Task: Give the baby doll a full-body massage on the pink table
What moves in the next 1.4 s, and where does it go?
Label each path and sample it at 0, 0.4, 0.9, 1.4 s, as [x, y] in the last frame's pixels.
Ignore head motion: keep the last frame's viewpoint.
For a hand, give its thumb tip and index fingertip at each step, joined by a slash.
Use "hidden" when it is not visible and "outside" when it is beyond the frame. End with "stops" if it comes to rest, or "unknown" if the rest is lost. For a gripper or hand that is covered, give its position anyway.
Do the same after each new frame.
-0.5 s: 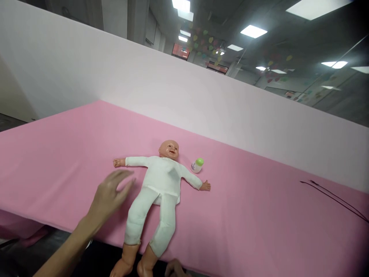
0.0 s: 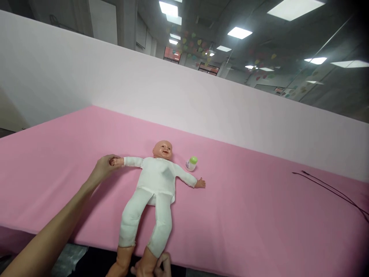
left hand: [124, 165]/[121, 163] [138, 149]/[135, 154] [149, 162]/[146, 162] [140, 155]/[139, 155]

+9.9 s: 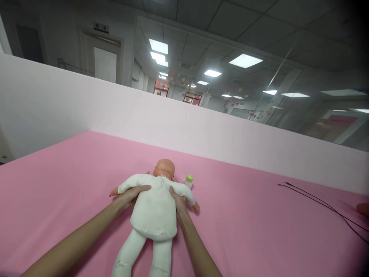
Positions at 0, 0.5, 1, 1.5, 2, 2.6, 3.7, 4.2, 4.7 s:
baby doll in white outfit: [156, 211] [155, 206] [155, 203] [153, 203] [153, 203] [153, 203] [154, 205] [153, 203] [153, 201]

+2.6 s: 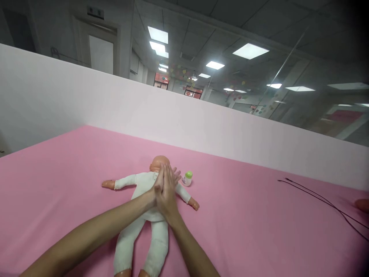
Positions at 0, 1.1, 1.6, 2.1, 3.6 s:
left hand: [170, 167]/[178, 166] [150, 180]/[150, 185] [152, 188]/[154, 192] unknown
right hand: [162, 178]/[168, 163] [162, 182]/[158, 185] [160, 189]/[155, 193] [157, 198]/[155, 200] [162, 186]/[161, 182]

